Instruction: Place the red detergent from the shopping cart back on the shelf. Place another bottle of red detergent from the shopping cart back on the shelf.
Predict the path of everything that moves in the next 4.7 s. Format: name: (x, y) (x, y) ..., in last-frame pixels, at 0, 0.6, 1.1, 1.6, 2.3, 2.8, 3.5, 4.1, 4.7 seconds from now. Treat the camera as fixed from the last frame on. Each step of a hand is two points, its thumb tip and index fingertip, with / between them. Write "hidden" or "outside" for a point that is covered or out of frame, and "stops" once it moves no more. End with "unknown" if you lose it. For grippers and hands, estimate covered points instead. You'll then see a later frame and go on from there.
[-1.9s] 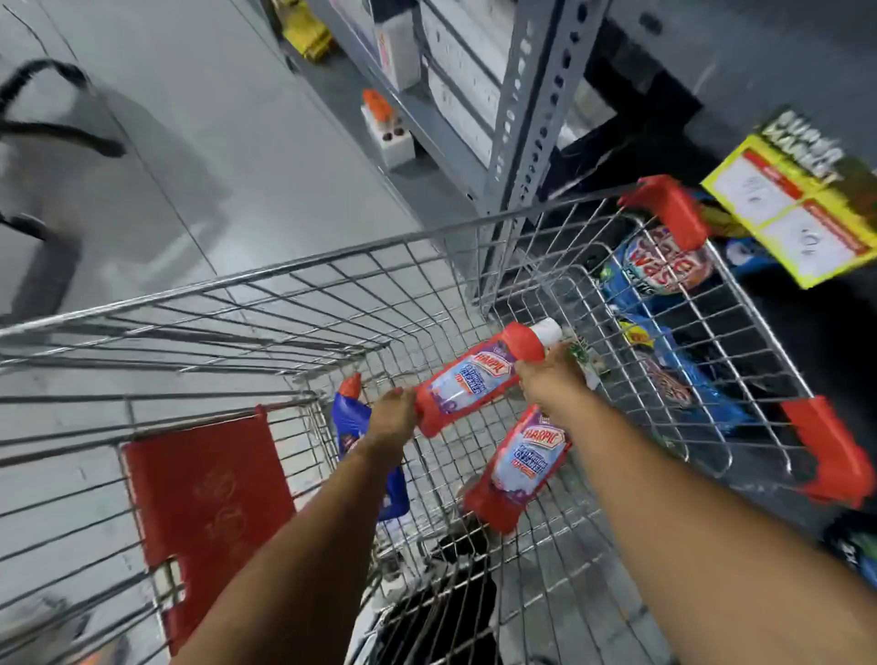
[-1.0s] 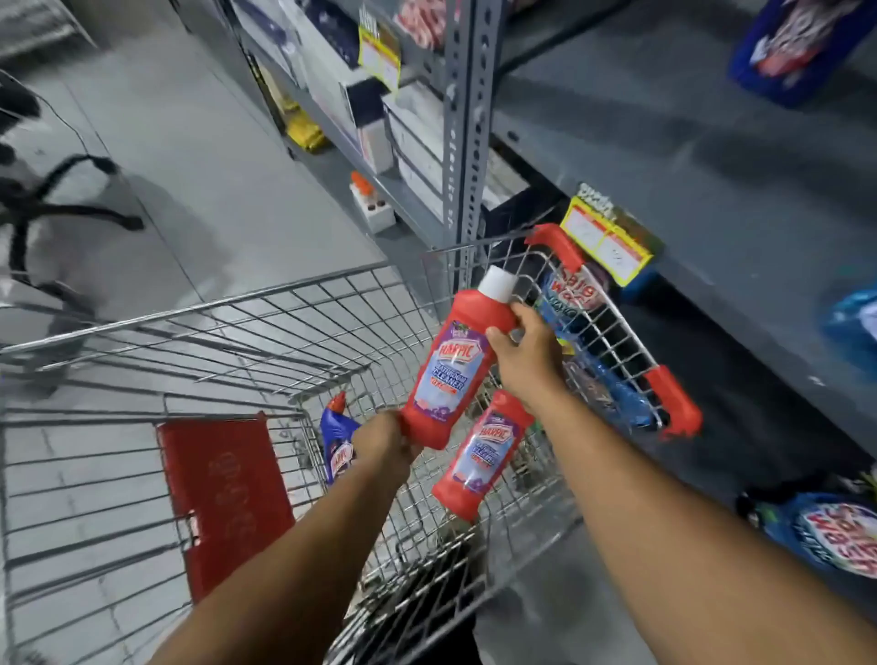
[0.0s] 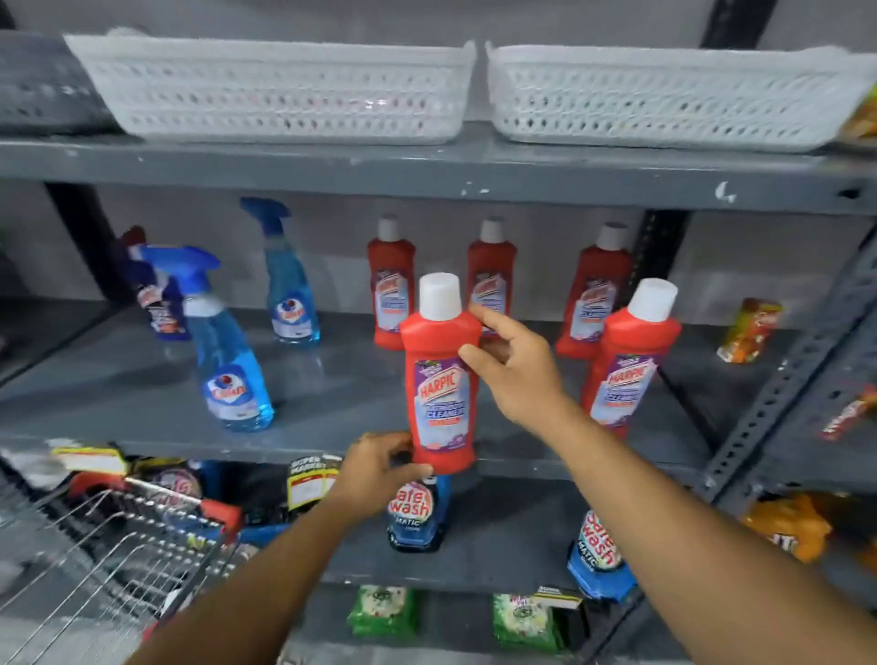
red Harpic bottle with white cap: (441, 387) (512, 366) stops
red Harpic bottle with white cap: outside outside outside outside outside outside outside (363, 372) (375, 364)
left hand: (432, 471)/(430, 450) (489, 432)/(481, 416) (461, 424)/(448, 391) outside outside outside outside (368, 442)/(354, 420) (369, 431)/(356, 389)
right hand: (465, 355)/(468, 309) (537, 340)/(550, 307) (546, 361)/(562, 323) (219, 493)/(209, 481) (156, 627)/(176, 625) (134, 635)/(159, 633) outside/(6, 435) (350, 334)/(372, 299) (378, 332)/(407, 294)

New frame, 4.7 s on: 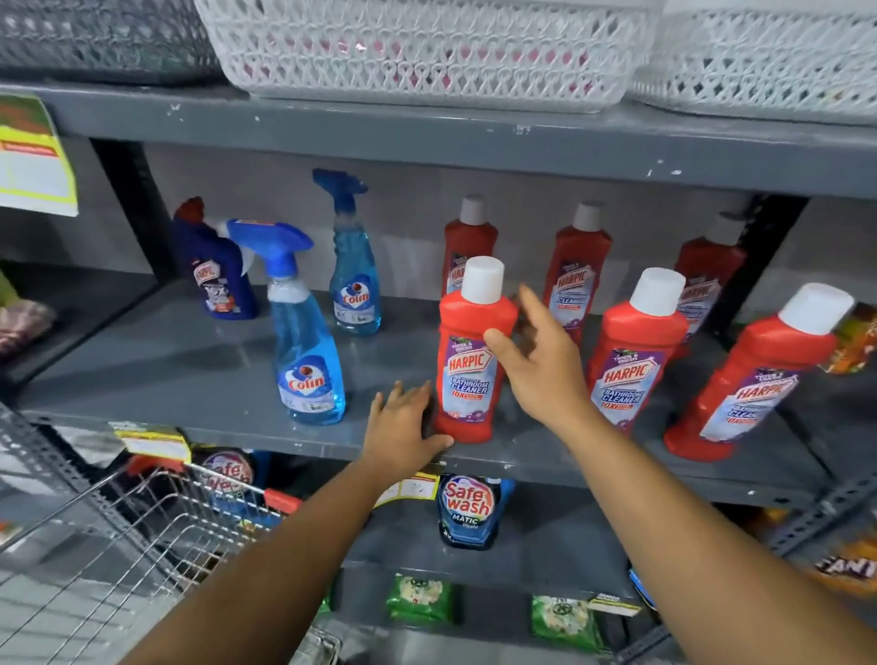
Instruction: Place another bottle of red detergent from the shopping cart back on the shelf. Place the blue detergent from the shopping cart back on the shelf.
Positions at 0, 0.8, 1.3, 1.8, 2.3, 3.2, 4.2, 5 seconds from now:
red Harpic bottle with white cap: (470, 363) hidden hidden hidden hidden (450, 371) stops
dark blue Harpic bottle with red cap: outside outside outside outside outside (121, 361) (153, 339) (145, 343)
left hand: (451, 434)/(432, 386) outside outside outside outside (120, 418)/(119, 398) (151, 387)/(159, 374) (124, 387)/(133, 358)
right hand: (488, 331)/(515, 288) outside outside outside outside (90, 348)/(103, 312) (129, 325)/(143, 290) (163, 384)/(175, 352)

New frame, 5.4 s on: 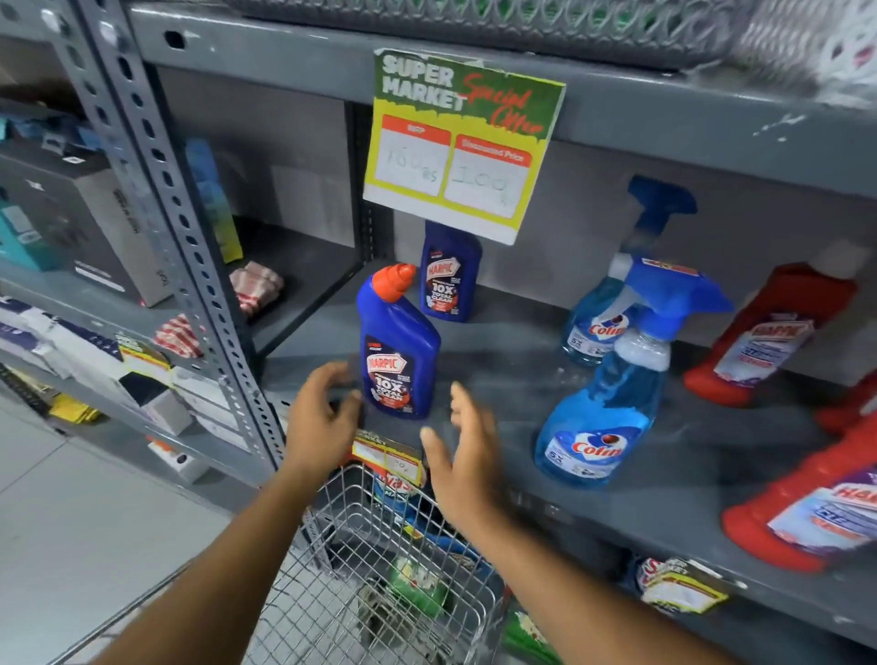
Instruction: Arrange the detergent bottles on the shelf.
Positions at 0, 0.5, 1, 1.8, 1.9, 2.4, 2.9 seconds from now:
blue Colin spray bottle: (614, 398) (604, 394) (595, 404) stops
left hand: (356, 394)/(354, 370) (537, 469)/(564, 405) (589, 530)/(591, 463) (873, 662)/outside outside outside outside
right hand: (424, 434)/(447, 391) (589, 477)/(604, 457) (711, 550)/(725, 531) outside outside outside outside

